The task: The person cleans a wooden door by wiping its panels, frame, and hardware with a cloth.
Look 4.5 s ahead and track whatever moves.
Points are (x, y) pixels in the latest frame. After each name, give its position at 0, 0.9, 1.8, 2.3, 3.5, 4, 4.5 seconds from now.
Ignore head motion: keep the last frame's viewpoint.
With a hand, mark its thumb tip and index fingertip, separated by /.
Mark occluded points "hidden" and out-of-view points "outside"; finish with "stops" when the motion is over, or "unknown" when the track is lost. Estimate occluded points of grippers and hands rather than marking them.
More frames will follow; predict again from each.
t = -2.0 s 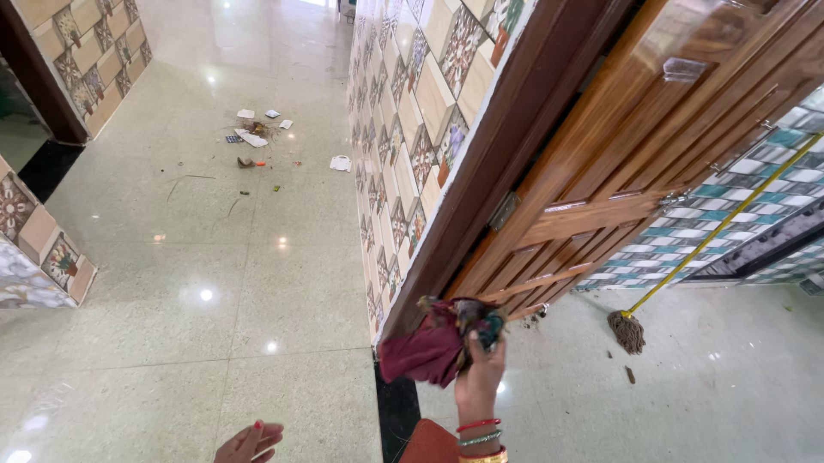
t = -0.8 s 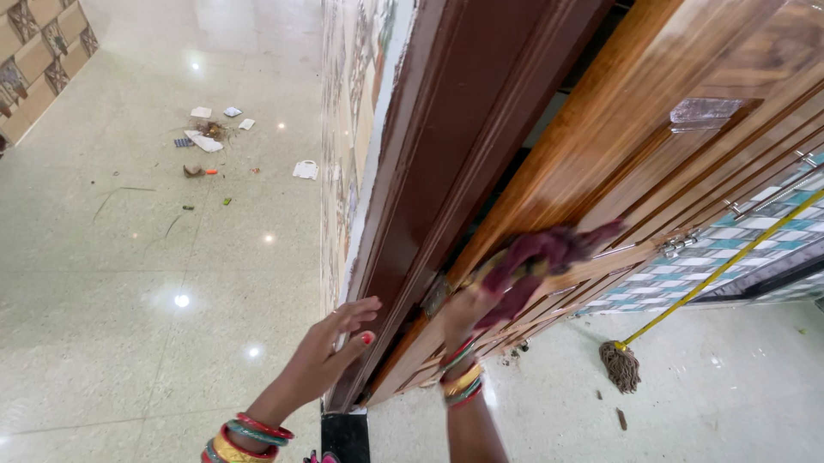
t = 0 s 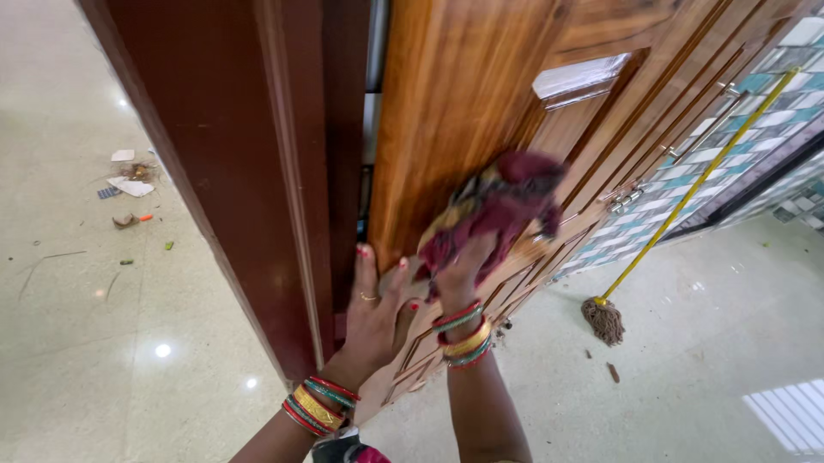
maroon patterned cloth: (500, 212) (535, 222) (540, 210) (544, 178) (642, 140) (511, 195) (443, 234)
left hand: (423, 305)/(408, 260) (435, 255)/(415, 238) (462, 273)/(469, 246) (520, 235)/(502, 211) (537, 219)/(538, 192) (548, 239)/(522, 219) (479, 294)/(427, 268)
right hand: (451, 248)/(459, 213) (530, 227)/(523, 210) (548, 204)/(558, 200) (541, 187)/(542, 171) (611, 136)/(621, 119) (513, 208)/(509, 190) (432, 246)/(430, 233)

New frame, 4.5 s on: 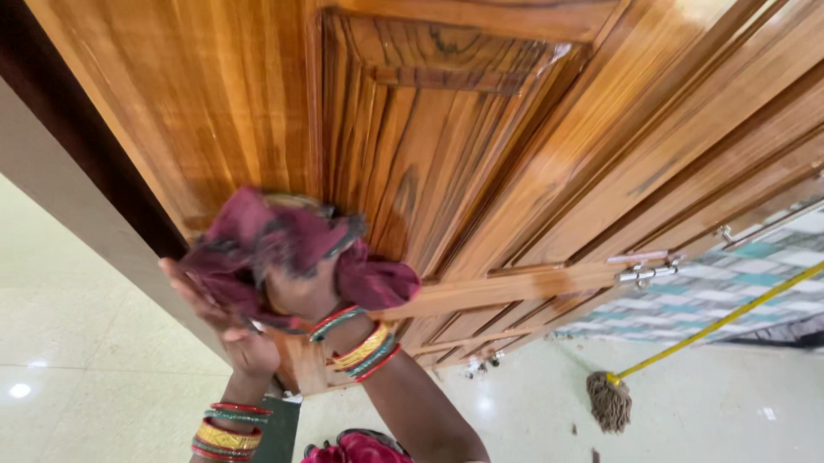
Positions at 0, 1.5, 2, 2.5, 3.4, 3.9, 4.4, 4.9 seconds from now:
maroon patterned cloth: (286, 251) (409, 317) (476, 315) (553, 324) (588, 305) (697, 272) (809, 200) (767, 142)
left hand: (246, 329)/(192, 274) (298, 332)/(308, 323) (424, 330)/(415, 301) (493, 317)/(496, 291) (472, 322)/(460, 301) (496, 319)/(497, 292) (577, 280)/(574, 251) (626, 286)/(619, 252)
right hand: (267, 259)/(263, 244) (375, 320)/(398, 302) (512, 314)/(511, 305) (577, 312)/(589, 309) (601, 299)/(606, 295) (722, 257)/(737, 255) (745, 224)/(778, 212) (702, 174)/(737, 147)

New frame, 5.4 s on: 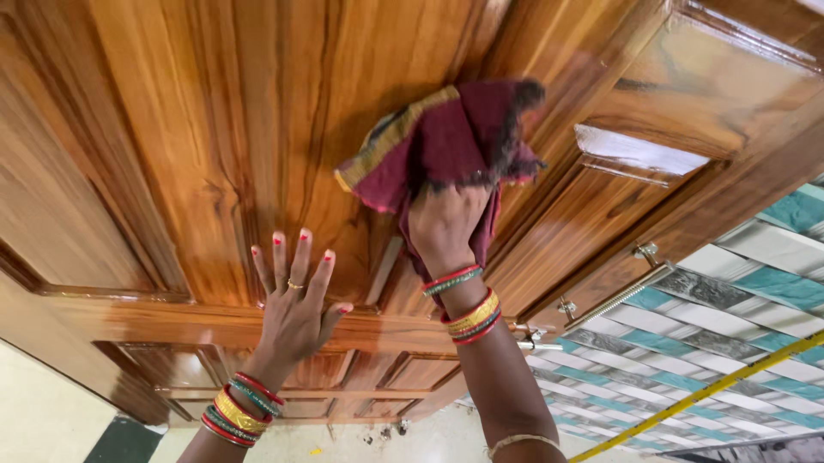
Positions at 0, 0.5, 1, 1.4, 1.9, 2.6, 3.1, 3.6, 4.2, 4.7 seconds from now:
maroon patterned cloth: (444, 148) (343, 164) outside (32, 12) (387, 271) (502, 252) (535, 288) (553, 345) (655, 285) (508, 353)
left hand: (351, 302)/(330, 250) (264, 283)/(240, 231) (152, 264)/(91, 184) (145, 240)/(94, 166) (335, 303)/(331, 247) (390, 326)/(386, 273) (458, 327)/(454, 276) (517, 349)/(518, 305) (553, 352)/(562, 307) (475, 378)/(473, 336)
right hand: (427, 183)/(432, 142) (363, 188)/(333, 149) (17, 42)/outside (118, 13)/outside (366, 281)/(375, 249) (508, 234)/(541, 219) (545, 282)/(574, 272) (585, 323)/(612, 319) (684, 258)/(703, 260) (472, 357)/(471, 349)

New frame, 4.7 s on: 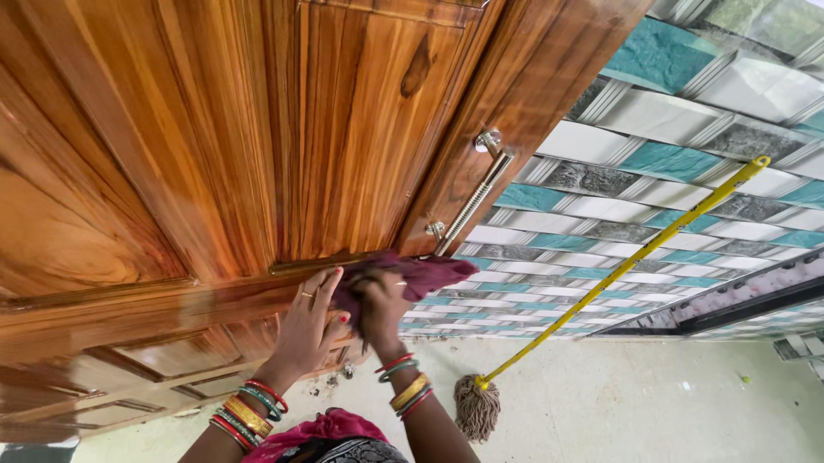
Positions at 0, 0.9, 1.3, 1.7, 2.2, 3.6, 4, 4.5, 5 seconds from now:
maroon patterned cloth: (399, 278) (331, 329) (331, 322) (315, 333) (81, 377) (243, 353) (335, 345) (373, 335) (436, 306)
left hand: (351, 315)/(343, 270) (268, 329)/(259, 327) (240, 323)/(241, 323) (130, 381)/(138, 375) (30, 369)/(52, 370) (113, 381)/(122, 350) (214, 375)/(201, 340) (270, 352)/(243, 330) (250, 374)/(256, 347)
right hand: (360, 290)/(356, 283) (367, 307)/(370, 302) (307, 313)/(315, 296) (356, 301)/(353, 293) (118, 364)/(115, 351) (240, 347)/(247, 338) (358, 323)/(367, 317) (401, 322)/(404, 317) (420, 309)/(435, 301)

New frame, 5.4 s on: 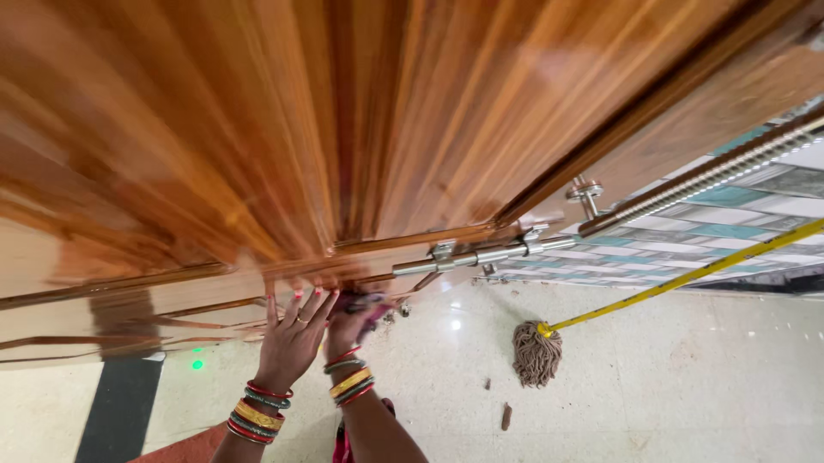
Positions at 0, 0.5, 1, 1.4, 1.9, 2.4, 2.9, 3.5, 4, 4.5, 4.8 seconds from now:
maroon patterned cloth: (363, 309) (391, 274) (168, 321) (265, 302) (171, 318) (220, 318) (394, 286) (387, 292) (457, 267) (401, 262) (415, 285)
left hand: (323, 319)/(330, 290) (175, 357)/(126, 324) (84, 322)/(119, 322) (106, 323)/(125, 316) (112, 321)/(125, 315) (198, 317)/(204, 311) (307, 298)/(311, 299) (291, 294)/(296, 297) (281, 295)/(296, 294) (298, 302)/(316, 302) (297, 295)/(312, 288)
right hand: (358, 284)/(359, 271) (346, 270)/(349, 271) (174, 309)/(172, 304) (289, 283)/(280, 276) (206, 286)/(190, 280) (251, 294)/(243, 287) (402, 271)/(406, 264) (382, 284)/(390, 279) (464, 269)/(474, 268) (409, 266)/(423, 261) (446, 268)/(460, 257)

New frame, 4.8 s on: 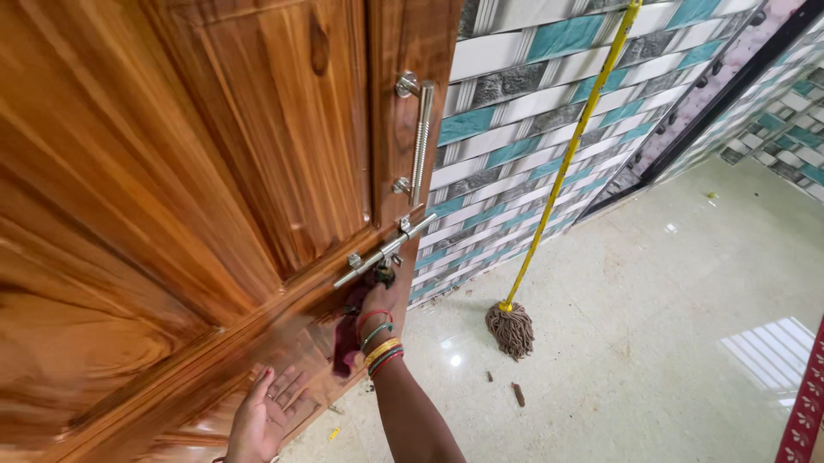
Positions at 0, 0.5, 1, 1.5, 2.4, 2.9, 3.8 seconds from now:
maroon patterned cloth: (360, 306) (380, 290) (412, 290) (410, 244) (374, 235) (337, 262) (353, 275)
left hand: (265, 368)/(277, 360) (269, 346)/(283, 343) (404, 302)/(409, 297) (368, 286)/(369, 282) (343, 269)/(348, 258) (283, 292)/(290, 271) (243, 355)/(241, 349)
right hand: (376, 278)/(382, 264) (363, 304)/(359, 290) (441, 290)/(442, 281) (404, 250)/(406, 238) (378, 254)/(375, 230) (340, 272)/(332, 250) (352, 263)/(365, 245)

